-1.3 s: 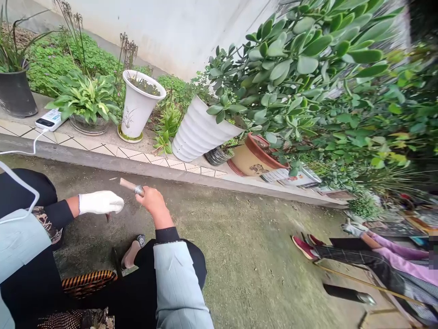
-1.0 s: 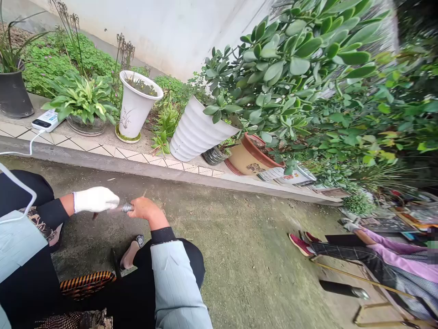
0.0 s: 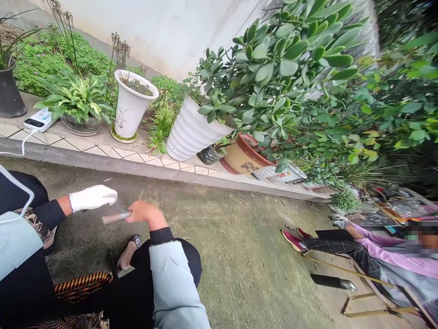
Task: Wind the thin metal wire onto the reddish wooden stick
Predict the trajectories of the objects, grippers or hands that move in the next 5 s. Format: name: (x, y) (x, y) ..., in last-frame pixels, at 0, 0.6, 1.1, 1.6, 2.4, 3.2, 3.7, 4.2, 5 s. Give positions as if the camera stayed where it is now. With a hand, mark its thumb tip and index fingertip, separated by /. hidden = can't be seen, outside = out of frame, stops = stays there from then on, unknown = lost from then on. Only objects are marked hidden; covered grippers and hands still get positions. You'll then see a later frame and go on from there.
thick bent pale wooden stick: (125, 216) (134, 187) (126, 200) (120, 195) (129, 192) (142, 181) (112, 216) (135, 191) (132, 194)
thin reddish wooden stick: hidden (106, 215) (106, 214) (107, 212) hidden (97, 217) (92, 209) hidden hidden
thin metal wire: (120, 206) (124, 195) (120, 200) (117, 194) (124, 193) (127, 191) (111, 204) (125, 197) (124, 195)
left hand: (115, 201)/(109, 205) (117, 207)/(111, 211) (109, 206)/(111, 208) (116, 203)/(125, 196) (116, 192)/(114, 199) (117, 208)/(112, 214) (112, 194)/(108, 198) unknown
right hand: (127, 222)/(132, 220) (130, 192)/(133, 192) (123, 209)/(123, 209) (120, 200)/(123, 202) (125, 197)/(125, 196) (138, 182)/(137, 186) (116, 219)/(121, 217) (133, 196)/(137, 196) (130, 200)/(133, 201)

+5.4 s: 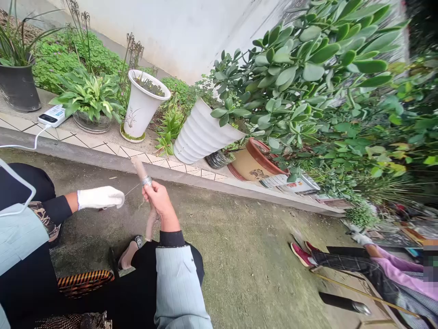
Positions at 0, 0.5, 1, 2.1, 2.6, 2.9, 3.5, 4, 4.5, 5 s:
thick bent pale wooden stick: (148, 185) (123, 211) (138, 197) (145, 184) (123, 216) (146, 184) (121, 209) (140, 190) (135, 189) (128, 205)
thin metal wire: (133, 189) (120, 203) (131, 197) (133, 189) (122, 207) (133, 191) (119, 201) (130, 197) (131, 186) (125, 199)
left hand: (124, 203)/(118, 208) (122, 198)/(115, 202) (123, 202)/(117, 207) (126, 205)/(121, 210) (122, 201)/(116, 204) (127, 202)/(120, 208) (121, 195)/(116, 199) (123, 212)/(117, 217) (128, 188)/(123, 192) (121, 196)/(115, 199)
right hand: (143, 188)/(142, 192) (127, 216)/(132, 214) (136, 203)/(140, 203) (140, 188)/(139, 190) (126, 222)/(132, 221) (141, 186)/(141, 188) (123, 216)/(127, 216) (136, 195)/(139, 192) (132, 196)/(131, 194) (131, 209)/(134, 208)

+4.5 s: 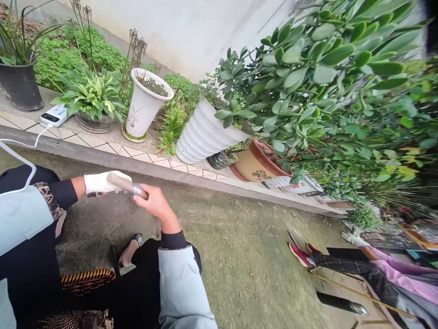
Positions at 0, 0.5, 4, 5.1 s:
thick bent pale wooden stick: (137, 190) (129, 205) (150, 180) (127, 203)
thin metal wire: (133, 187) (126, 200) (139, 181) (125, 194)
left hand: (129, 189)/(124, 193) (123, 197)/(117, 200) unknown
right hand: (134, 198)/(133, 195) (132, 209)/(135, 208) (145, 184)/(143, 186) (131, 207)/(134, 207)

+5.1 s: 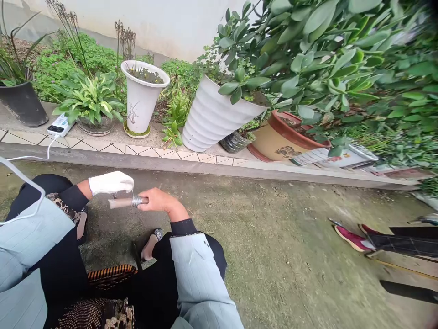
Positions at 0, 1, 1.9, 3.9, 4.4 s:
thick bent pale wooden stick: (137, 201) (149, 176) (154, 174) (146, 185) (154, 182)
thin metal wire: (133, 193) (138, 181) (142, 186) (140, 189) (140, 190)
left hand: (133, 189)/(128, 192) (135, 194)/(132, 200) (138, 202)/(135, 208) unknown
right hand: (140, 205)/(144, 205) (146, 178)/(145, 180) (148, 179)/(151, 179) (143, 191)/(144, 189) (149, 185)/(151, 187)

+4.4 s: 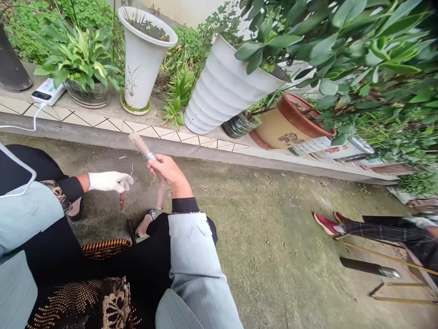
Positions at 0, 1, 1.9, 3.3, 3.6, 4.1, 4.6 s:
thick bent pale wooden stick: (152, 159) (122, 189) hidden (130, 189) stops
thin reddish wooden stick: (122, 201) (136, 172) (158, 154) (141, 172) (153, 161) (136, 185) (159, 159)
thin metal wire: (137, 167) (127, 165) (150, 154) (138, 161) (143, 164) (135, 177) (143, 166)
left hand: (124, 191)/(133, 185) (119, 151)/(133, 162) unknown
right hand: (146, 162)/(148, 165) (135, 179)/(134, 181) (152, 147)/(149, 153) (137, 175)/(140, 175) (148, 165)/(150, 166) (136, 191)/(138, 192) (154, 159)/(154, 164)

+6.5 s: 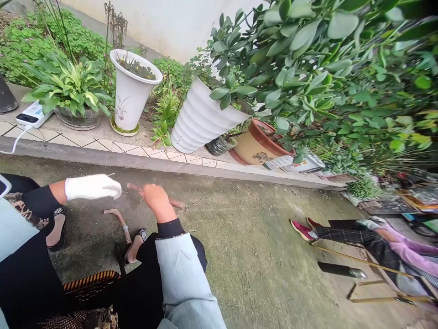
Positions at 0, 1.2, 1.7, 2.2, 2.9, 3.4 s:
thick bent pale wooden stick: (123, 222) (123, 222) (123, 222) (115, 223) (107, 224) (98, 229)
thin reddish wooden stick: (145, 193) (144, 180) (120, 214) (148, 180) (150, 179) (122, 199)
thin metal wire: (129, 192) (134, 182) (120, 203) (135, 188) (136, 186) (120, 189)
left hand: (119, 196)/(115, 202) (129, 195)/(126, 202) (123, 192)/(118, 196) unknown
right hand: (139, 194)/(142, 194) (140, 182)/(137, 184) (121, 218)/(120, 220) (143, 180)/(142, 182) (147, 181)/(146, 183) (125, 202)/(123, 205)

